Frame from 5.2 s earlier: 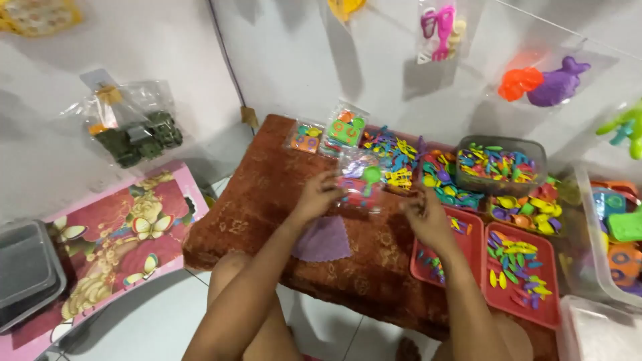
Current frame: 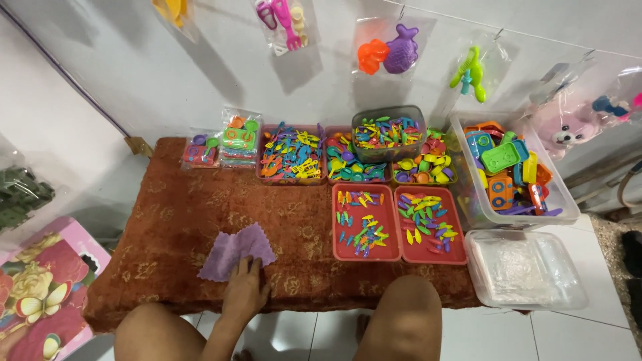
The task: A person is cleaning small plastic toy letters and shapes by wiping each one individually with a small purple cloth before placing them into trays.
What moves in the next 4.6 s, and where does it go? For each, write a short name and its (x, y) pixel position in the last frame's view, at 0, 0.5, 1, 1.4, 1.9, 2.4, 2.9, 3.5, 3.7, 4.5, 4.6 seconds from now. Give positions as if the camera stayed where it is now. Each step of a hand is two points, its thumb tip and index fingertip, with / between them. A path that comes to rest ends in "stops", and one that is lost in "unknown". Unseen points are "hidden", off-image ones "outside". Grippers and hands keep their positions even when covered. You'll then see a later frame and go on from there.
purple and white cloth: (237, 251) (238, 250) (241, 246) (245, 244) (258, 234) (274, 232) (297, 201) (310, 192) (322, 198) (297, 206) (291, 202)
orange toy stove with blue burners: (537, 197) (537, 197) (537, 197) (537, 197) (540, 188) (476, 188) (325, 214) (309, 209) (304, 208) hidden hidden
left hand: (265, 287)/(258, 259) (267, 285)/(259, 259) (271, 279)/(262, 253) (269, 264)/(257, 244) (246, 244)/(248, 246) (247, 219)/(258, 212) (295, 218)/(275, 194) (291, 187)/(312, 191) (294, 187)/(309, 194) (301, 210)/(310, 204) (303, 209)/(308, 199)

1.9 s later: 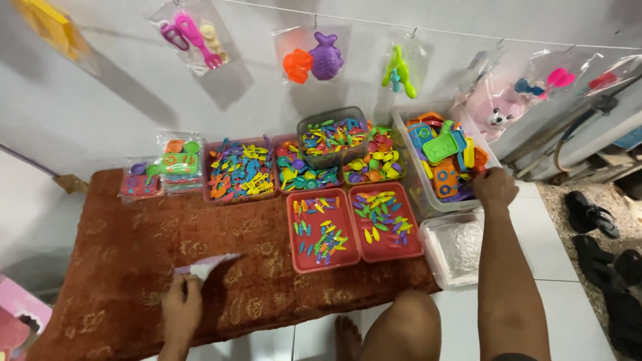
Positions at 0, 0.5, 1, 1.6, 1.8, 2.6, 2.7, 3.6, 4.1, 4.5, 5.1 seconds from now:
purple and white cloth: (205, 268) (217, 264) (226, 232) (248, 217) (263, 220) (234, 235) (225, 233) (258, 217) (260, 222) (254, 217) (234, 223)
orange toy stove with blue burners: (478, 172) (413, 185) (266, 237) (253, 233) (249, 232) hidden hidden (249, 238) (238, 230) (242, 235) (250, 245)
left hand: (192, 281)/(196, 282) (184, 257)/(197, 246) (227, 251)/(202, 228) (230, 214)/(254, 214) (234, 212)/(252, 217) (243, 236)/(252, 228) (245, 235)/(250, 222) (259, 249)/(262, 233) (250, 242)/(235, 208) (238, 236)/(238, 211) (234, 238)/(242, 219)
right hand: (482, 175)/(485, 179) (420, 181)/(428, 183) (269, 236)/(274, 229) (235, 274)/(229, 233) (261, 240)/(261, 224) (226, 267)/(240, 213) (219, 278)/(238, 220) (277, 222)/(270, 242) (262, 231)/(257, 244) (260, 239)/(252, 246) (247, 239)/(238, 213)

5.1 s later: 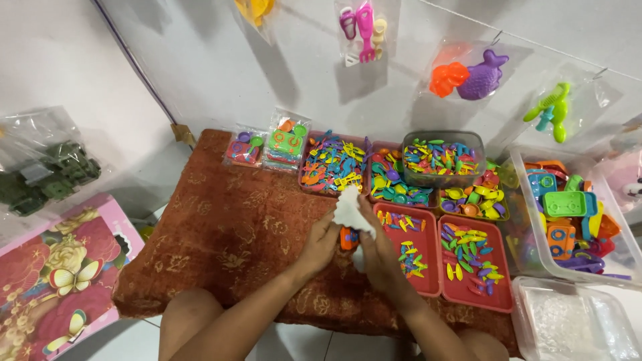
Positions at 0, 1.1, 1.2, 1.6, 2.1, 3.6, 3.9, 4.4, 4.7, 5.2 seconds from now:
purple and white cloth: (352, 215) (327, 231) (325, 234) (321, 239) (337, 220) (345, 245) (337, 269) (309, 276) stops
orange toy stove with blue burners: (347, 238) (341, 211) (340, 209) (337, 211) (339, 245) (330, 238) (323, 255) (294, 289) (295, 275) (301, 283)
left hand: (336, 227)/(345, 210) (327, 218)/(341, 217) (324, 214)/(339, 214) (317, 205)/(333, 213) (337, 227)/(345, 222) (333, 251)/(343, 227) (311, 251)/(335, 236) (289, 264)/(310, 254) (282, 260)/(307, 251) (292, 269)/(304, 272)
right hand: (364, 234)/(357, 206) (337, 256)/(332, 222) (336, 262)/(330, 227) (328, 271)/(324, 233) (346, 246)/(342, 213) (335, 278)/(341, 246) (325, 299)/(329, 265) (303, 303)/(305, 272) stops

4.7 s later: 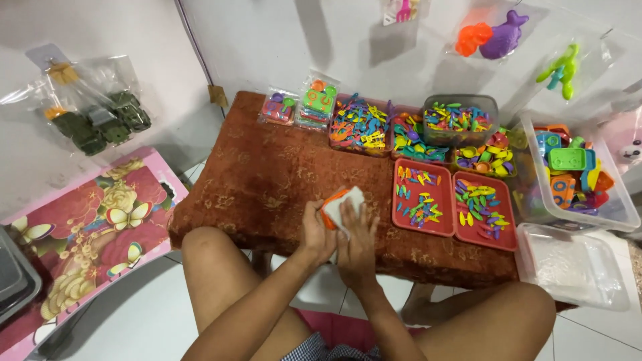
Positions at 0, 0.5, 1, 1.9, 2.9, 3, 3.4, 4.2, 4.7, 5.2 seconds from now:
purple and white cloth: (344, 209) (352, 201) (358, 194) (351, 199) (355, 204) (356, 202) (359, 200) (381, 203) (386, 205) (377, 202)
orange toy stove with blue burners: (331, 210) (336, 216) (339, 206) hidden (345, 197) (344, 199) (352, 212) (371, 223) (378, 214) (368, 210)
left hand: (320, 196)/(342, 190) (329, 204)/(339, 207) (327, 193)/(343, 191) (334, 197)/(343, 202) (332, 192)/(354, 186) (332, 193)/(352, 186) (350, 192)/(361, 202) (379, 212)/(375, 195) (378, 208)/(381, 191) (366, 196)/(374, 209)
right hand: (339, 231)/(340, 204) (346, 225)/(348, 195) (353, 211)/(353, 185) (349, 221)/(345, 194) (354, 227)/(350, 201) (357, 225)/(353, 201) (363, 214)/(363, 191) (388, 209)/(385, 188) (393, 198)/(383, 186) (378, 217)/(375, 192)

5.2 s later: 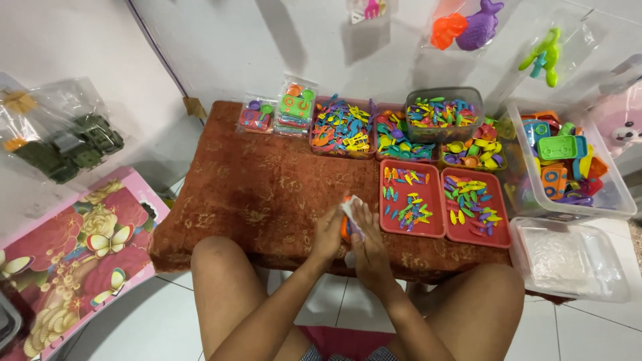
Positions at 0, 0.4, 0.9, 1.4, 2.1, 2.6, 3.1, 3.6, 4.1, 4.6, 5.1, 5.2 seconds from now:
purple and white cloth: (352, 216) (340, 212) (329, 220) (322, 222) (336, 219) (329, 225) (333, 221) (327, 223) (334, 221) (338, 215) stops
orange toy stove with blue burners: (345, 224) (336, 233) hidden hidden (325, 237) (321, 215) (329, 237) (317, 218) (322, 226) (324, 228) (327, 226) (331, 231)
left hand: (341, 209)/(351, 222) (324, 211)/(337, 218) (313, 202)/(338, 205) (312, 199)/(344, 207) (311, 198)/(336, 206) (301, 200)/(338, 198) (311, 200)/(335, 207) (304, 198)/(343, 200) (301, 201)/(331, 208) (304, 200)/(334, 209) (303, 195)/(340, 203) (310, 201)/(339, 215)
right hand: (353, 231)/(349, 205) (344, 234)/(339, 208) (329, 243)/(323, 214) (325, 247)/(316, 222) (332, 240)/(328, 215) (326, 247)/(318, 223) (335, 237)/(327, 217) (321, 247)/(313, 226) (333, 237)/(326, 218) (335, 233)/(330, 211) (344, 227)/(340, 206) (346, 226)/(340, 205)

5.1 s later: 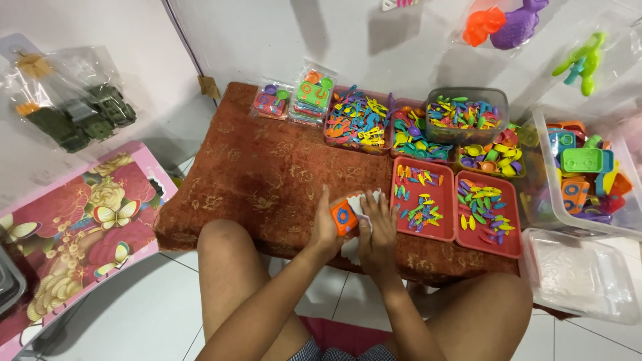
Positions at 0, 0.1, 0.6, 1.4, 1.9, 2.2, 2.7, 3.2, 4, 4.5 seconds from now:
purple and white cloth: (359, 209) (356, 208) (359, 208) (349, 213) (358, 205) (347, 213) (350, 220) (358, 214) (361, 219) (350, 205)
orange toy stove with blue burners: (344, 217) (346, 221) (342, 217) (349, 218) (353, 219) (339, 234) hidden hidden (349, 211) (333, 206)
left hand: (322, 182)/(358, 194) (328, 189)/(356, 206) (318, 183)/(356, 194) (328, 190)/(347, 195) (345, 190)/(360, 202) (325, 190)/(331, 189) (339, 186)/(359, 211) (356, 191)/(366, 204) (347, 183)/(361, 197) (328, 185)/(346, 192)
right hand: (362, 219)/(359, 197) (365, 219)/(360, 196) (355, 225)/(356, 200) (345, 231)/(339, 205) (363, 216)/(354, 198) (342, 243)/(335, 211) (347, 233)/(344, 212) (357, 230)/(355, 206) (361, 236)/(360, 217) (350, 231)/(342, 209)

